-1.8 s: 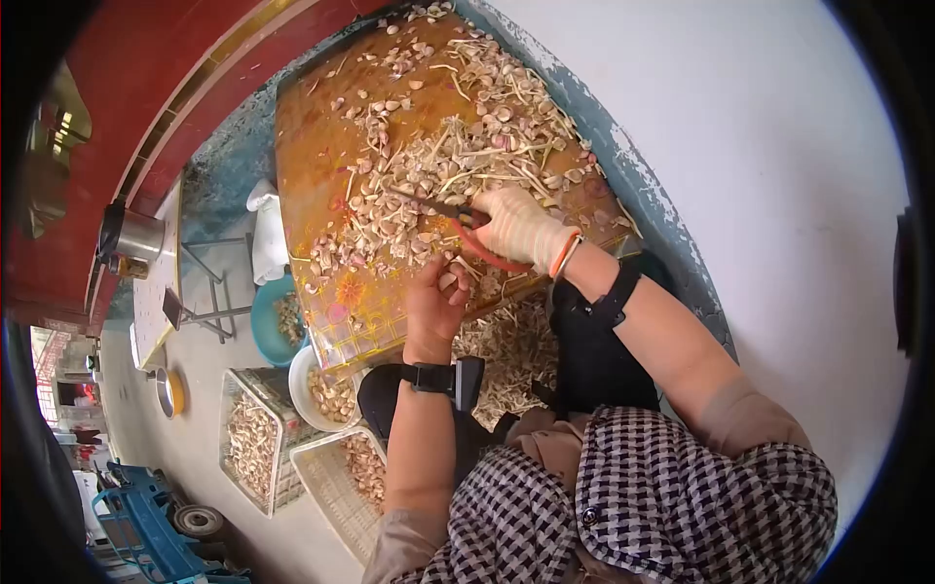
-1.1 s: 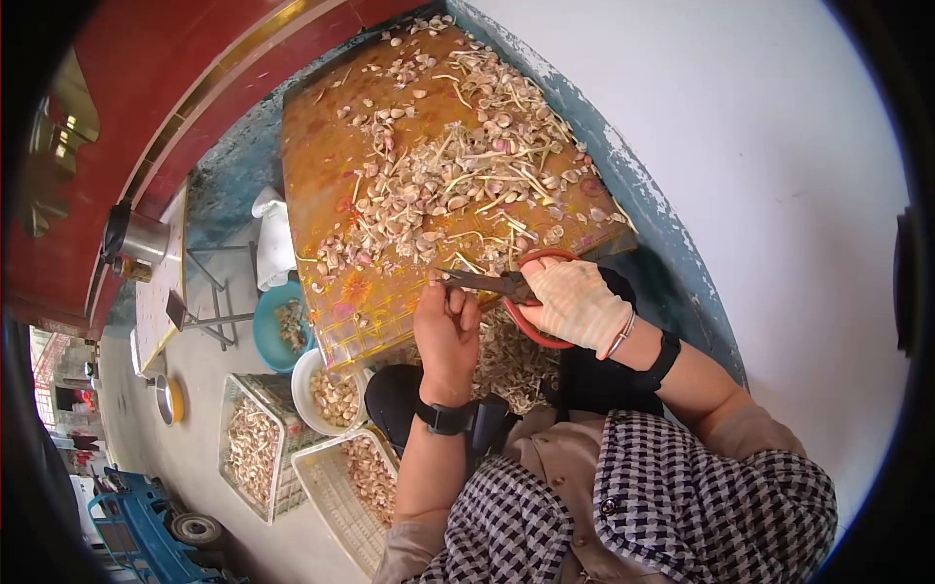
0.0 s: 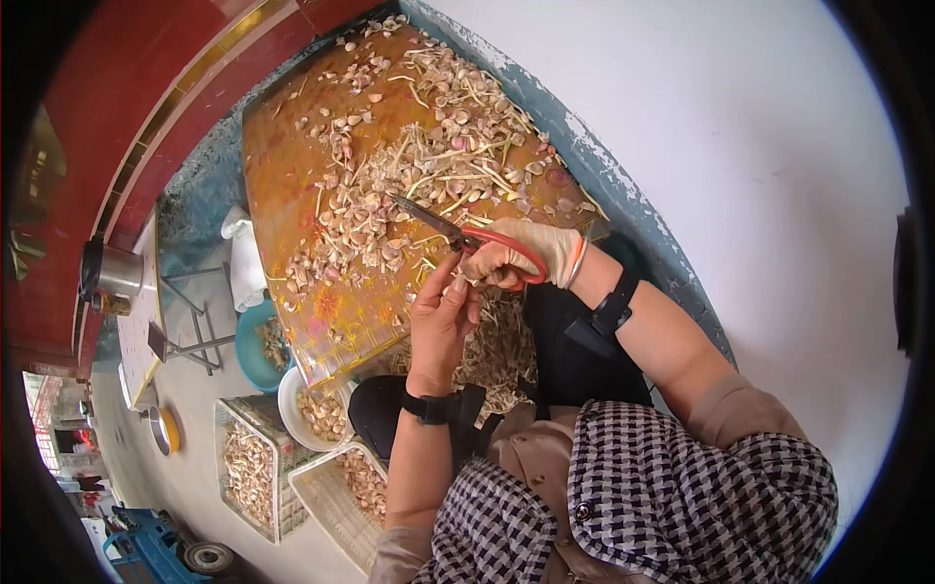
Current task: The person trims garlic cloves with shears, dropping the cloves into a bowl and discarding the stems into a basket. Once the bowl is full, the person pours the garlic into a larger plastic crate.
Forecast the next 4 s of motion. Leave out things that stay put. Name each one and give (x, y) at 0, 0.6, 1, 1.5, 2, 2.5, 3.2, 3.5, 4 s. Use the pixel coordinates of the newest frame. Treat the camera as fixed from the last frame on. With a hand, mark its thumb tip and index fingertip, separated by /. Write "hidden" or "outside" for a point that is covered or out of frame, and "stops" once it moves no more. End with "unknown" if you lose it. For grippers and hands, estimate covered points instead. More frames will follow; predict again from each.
red-handled shears: (459, 237) (459, 268) (453, 293) (479, 249) (416, 241) (359, 254) (374, 304) (402, 323) (415, 352)
garlic clove: (462, 273) (440, 306) hidden hidden hidden hidden hidden hidden hidden
garlic clove: hidden hidden hidden hidden (356, 286) (337, 291) (342, 318) (357, 345) (351, 369)
left hand: (460, 281)/(459, 256) (440, 315)/(450, 313) (371, 310)/(385, 310) (353, 232)/(358, 234) (356, 293)/(359, 299) (338, 299)/(338, 290) (334, 317)/(343, 322) (337, 339)/(351, 345) (345, 375)/(352, 366)
right hand: (471, 272)/(477, 280) (450, 307)/(461, 306) (446, 328)/(454, 331) (467, 276)/(477, 272) (412, 258)/(430, 247) (370, 261)/(379, 248) (379, 314)/(386, 279) (414, 339)/(427, 311) (428, 366)/(441, 337)

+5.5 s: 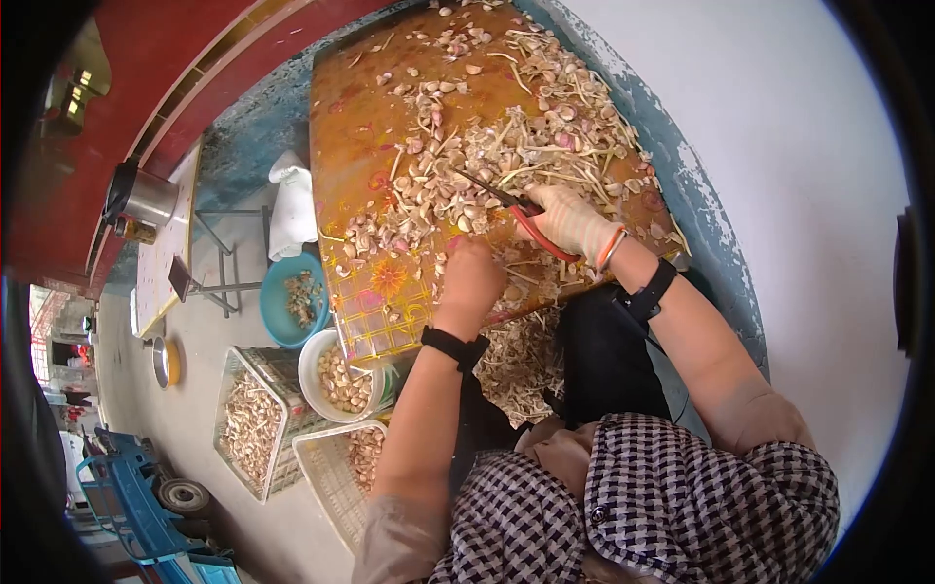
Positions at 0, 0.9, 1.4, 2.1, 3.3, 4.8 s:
red-handled shears: (514, 204) (535, 257) (567, 270) (575, 290) (537, 339) (539, 361)
garlic clove: hidden hidden hidden hidden (450, 340) (449, 376)
left hand: (494, 258)/(481, 257) (393, 225)/(389, 219) (420, 278)/(412, 280) (435, 277)/(442, 280) (472, 342)/(471, 329) (482, 378)/(478, 361)
right hand: (519, 232)/(532, 219) (534, 275)/(544, 260) (565, 291)/(576, 273) (575, 310)/(585, 296) (551, 358)/(574, 330) (554, 384)/(580, 346)

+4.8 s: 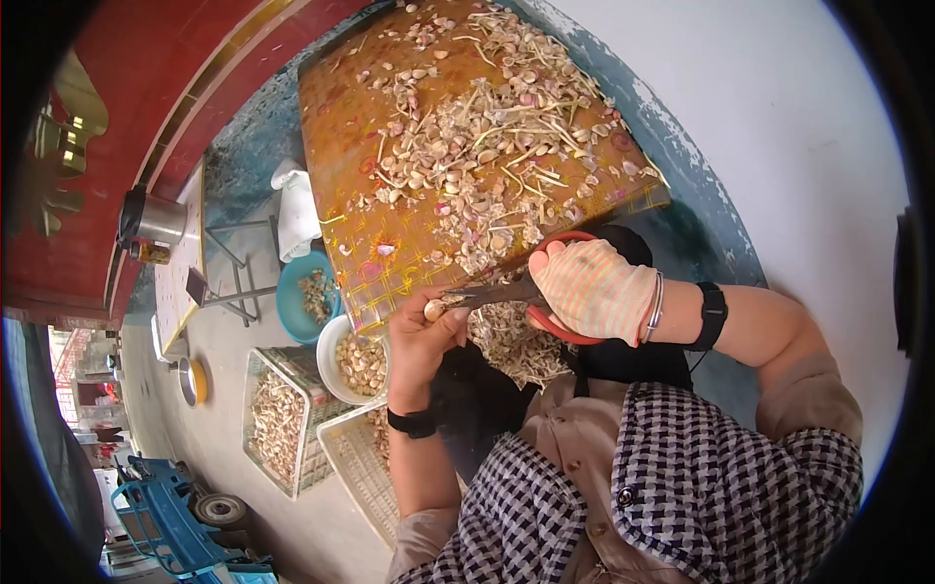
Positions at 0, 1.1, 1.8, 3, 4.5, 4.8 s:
red-handled shears: (520, 291) (465, 321) (497, 345) (338, 385) (580, 214) (519, 224)
garlic clove: (434, 310) (421, 354) (423, 378) hidden hidden hidden
left hand: (464, 308)/(460, 294) (428, 343)/(439, 322) (435, 374)/(441, 360) (334, 412)/(345, 411) (446, 207)/(440, 207) (489, 260)/(486, 246)
right hand: (538, 311)/(558, 271) (454, 362)/(461, 330) (512, 373)/(520, 319) (342, 405)/(354, 385) (574, 241)/(574, 237) (512, 246)/(528, 236)

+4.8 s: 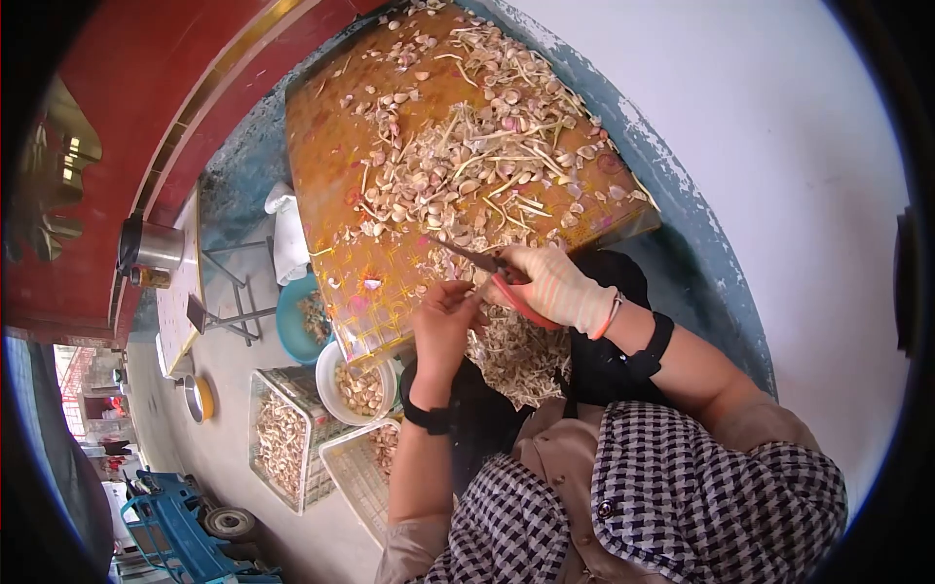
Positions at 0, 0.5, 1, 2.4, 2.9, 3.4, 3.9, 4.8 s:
red-handled shears: (495, 267) (497, 298) (440, 211) (497, 304) (431, 241) (440, 217) (456, 192) (505, 293)
left hand: (469, 299)/(466, 285) (496, 333)/(478, 295) (440, 232)/(433, 229) (451, 301)/(458, 312) (459, 273)/(447, 275) (420, 271)/(430, 272) (455, 249)/(440, 251) (363, 416)/(372, 422)
right hand: (487, 292)/(506, 277) (500, 330)/(496, 322) (444, 219)/(463, 209) (485, 324)/(479, 313) (440, 244)/(450, 229) (445, 232)/(467, 216) (458, 220)/(466, 217) (498, 326)/(502, 313)

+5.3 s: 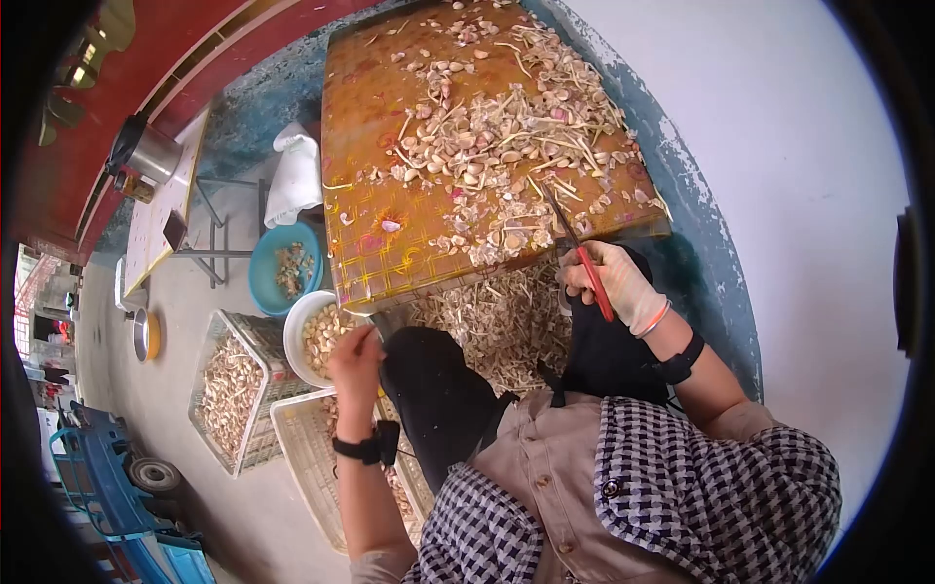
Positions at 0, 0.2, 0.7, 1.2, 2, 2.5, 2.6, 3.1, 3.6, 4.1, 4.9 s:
red-handled shears: (576, 242) (583, 227) (559, 165) (476, 160) (452, 161) (454, 173) (448, 183) (466, 117) (468, 149) (538, 134) (511, 178)
garlic clove: hidden hidden hidden hidden hidden hidden hidden hidden hidden (476, 174) (463, 206)
left hand: (374, 334)/(373, 326) (466, 242)/(467, 230) (445, 177)/(449, 177) (437, 165)/(424, 161) (440, 192)/(450, 193) (416, 205)/(429, 203) (417, 209)/(431, 209) (427, 181)/(440, 184) (457, 175)/(451, 178) (458, 189)/(453, 194) (455, 205)/(464, 198)
right hand: (566, 273)/(565, 266) (571, 253)/(571, 245) (553, 181)/(557, 179) (497, 170)/(499, 157) (450, 176)/(464, 167) (466, 170)/(470, 163) (461, 189)/(470, 174) (459, 125)/(464, 129) (480, 153)/(485, 143) (526, 151)/(530, 155) (497, 203)/(513, 198)

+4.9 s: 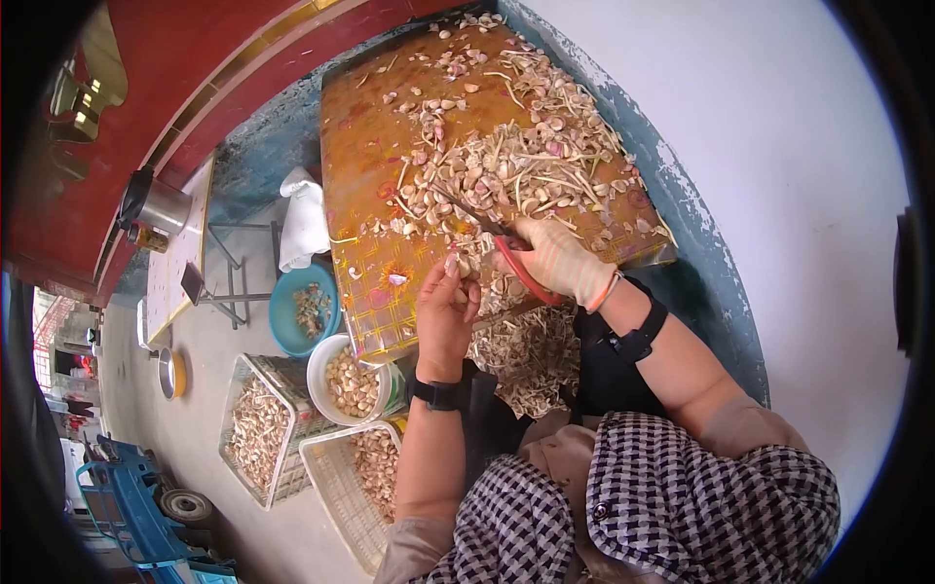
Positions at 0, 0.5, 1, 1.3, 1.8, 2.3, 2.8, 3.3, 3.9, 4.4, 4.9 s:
red-handled shears: (504, 235) (508, 288) (518, 274) (488, 243) (477, 263) (428, 277) (377, 366) (557, 280) (633, 201) (537, 172) (529, 161)
garlic clove: (460, 266) (448, 279) (461, 272) (470, 280) (465, 291) (422, 319) (351, 380) hidden hidden hidden hidden
left hand: (452, 266)/(461, 257) (449, 280)/(450, 274) (448, 269)/(461, 263) (454, 268)/(470, 276) (447, 282)/(464, 287) (407, 314)/(420, 316) (338, 380)/(346, 377) (295, 305)/(301, 295) (542, 162)/(526, 142) (474, 206)/(473, 194) (439, 196)/(436, 196)
right hand: (492, 264)/(509, 253) (511, 307)/(536, 289) (506, 286)/(517, 305) (490, 266)/(489, 248) (471, 291)/(474, 270) (427, 314)/(432, 312) (379, 380)/(380, 361) (537, 302)/(542, 293) (618, 209)/(623, 208) (546, 183)/(553, 179) (547, 164)/(544, 152)

